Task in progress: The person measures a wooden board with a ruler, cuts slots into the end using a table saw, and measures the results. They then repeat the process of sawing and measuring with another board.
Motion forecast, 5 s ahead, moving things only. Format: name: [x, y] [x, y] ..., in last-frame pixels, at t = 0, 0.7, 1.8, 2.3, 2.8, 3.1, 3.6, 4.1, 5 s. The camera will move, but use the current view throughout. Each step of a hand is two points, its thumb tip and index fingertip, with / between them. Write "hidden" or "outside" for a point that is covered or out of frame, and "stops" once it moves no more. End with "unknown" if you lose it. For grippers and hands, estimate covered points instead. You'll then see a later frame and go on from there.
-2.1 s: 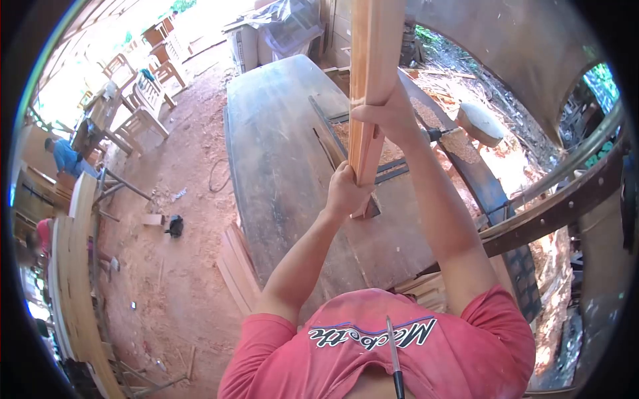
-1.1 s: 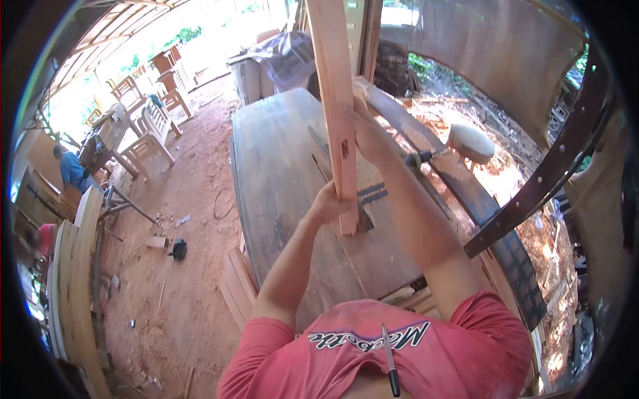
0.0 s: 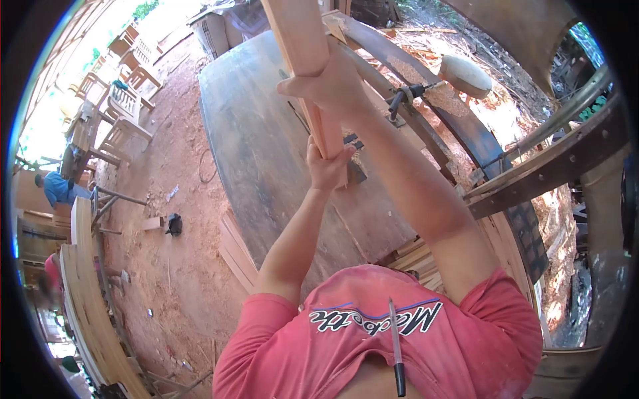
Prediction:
long mortised wooden board: [310, 68] [313, 74] [303, 71] [301, 68] [295, 61] [290, 57] [285, 54] [286, 53] [277, 41]
left hand: [351, 146]/[332, 135] [352, 142]/[329, 127] [333, 121]/[319, 118] [333, 123]/[317, 113] [326, 114]/[318, 107] [323, 110]/[314, 105] [320, 108]/[304, 98] [317, 104]/[299, 94] [306, 87]/[292, 82]
right hand: [280, 86]/[301, 42] [290, 86]/[299, 68] [285, 64]/[293, 48] [290, 77]/[298, 61] [285, 71]/[295, 58] [282, 66]/[292, 53] [279, 63]/[286, 51] [275, 64]/[282, 51] [264, 53]/[273, 45]

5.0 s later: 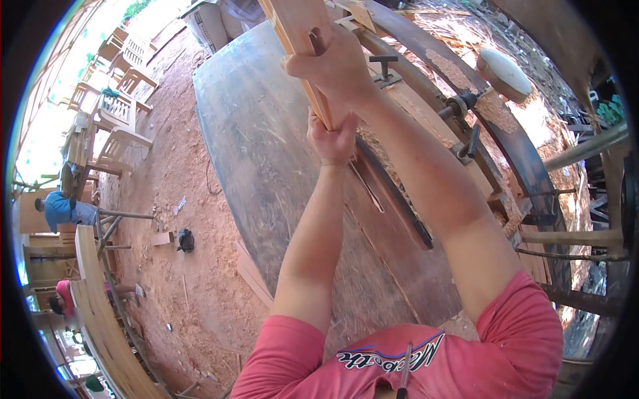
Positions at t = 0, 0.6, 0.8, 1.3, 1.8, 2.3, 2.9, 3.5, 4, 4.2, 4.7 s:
long mortised wooden board: [308, 38] [277, 18] [264, 16] [207, 124] [256, 305] [290, 302] [298, 288] [296, 266] [296, 266] [300, 270] [292, 283]
left hand: [354, 112]/[330, 101] [323, 78]/[307, 78] [310, 74]/[299, 73] [289, 202]/[278, 195] [321, 366]/[314, 357] [339, 338]/[335, 329] [345, 324]/[339, 315] [339, 318]/[336, 312] [335, 310]/[333, 301] [333, 315]/[333, 308] [329, 321]/[330, 312]
right hand: [290, 63]/[304, 46] [263, 28]/[269, 20] [246, 29]/[252, 24] [188, 170]/[208, 144] [255, 322]/[263, 307] [331, 353]/[328, 332] [356, 376]/[354, 376] [459, 363]/[454, 352] unknown

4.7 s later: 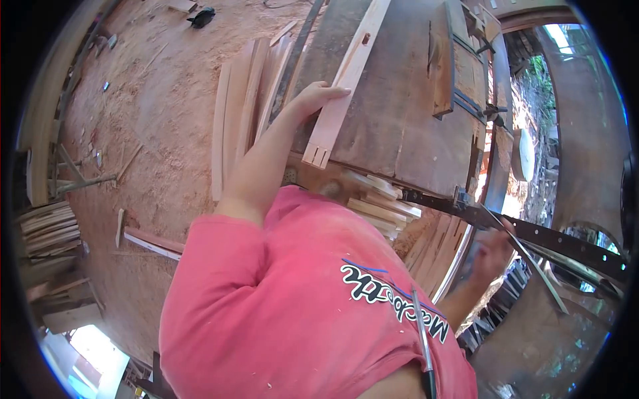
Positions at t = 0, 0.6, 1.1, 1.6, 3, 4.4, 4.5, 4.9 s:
long mortised wooden board: [363, 40] [364, 40] [360, 47] [352, 66] [349, 72] [444, 5] stops
steel ruler: [526, 256] [422, 161] [369, 166] [372, 184] [372, 185] [500, 188] stops
left hand: [347, 91]/[341, 95] [346, 89]/[343, 98] [343, 83]/[342, 95] [343, 82]/[344, 95] [343, 83]/[342, 94] [442, 21]/[437, 35] stops
right hand: [505, 240]/[501, 225] [427, 148]/[419, 120] [362, 157]/[351, 154] [343, 169]/[335, 164] [341, 167]/[335, 163] [466, 155]/[468, 138] stops

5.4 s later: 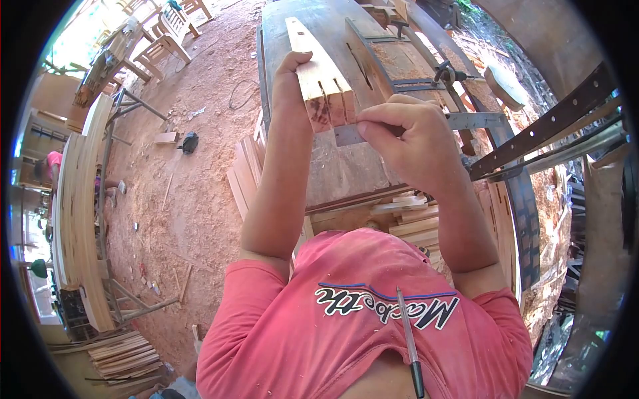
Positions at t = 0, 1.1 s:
steel ruler: [423, 126] [422, 112]
right hand: [370, 127]/[367, 117] [366, 113]/[364, 105]

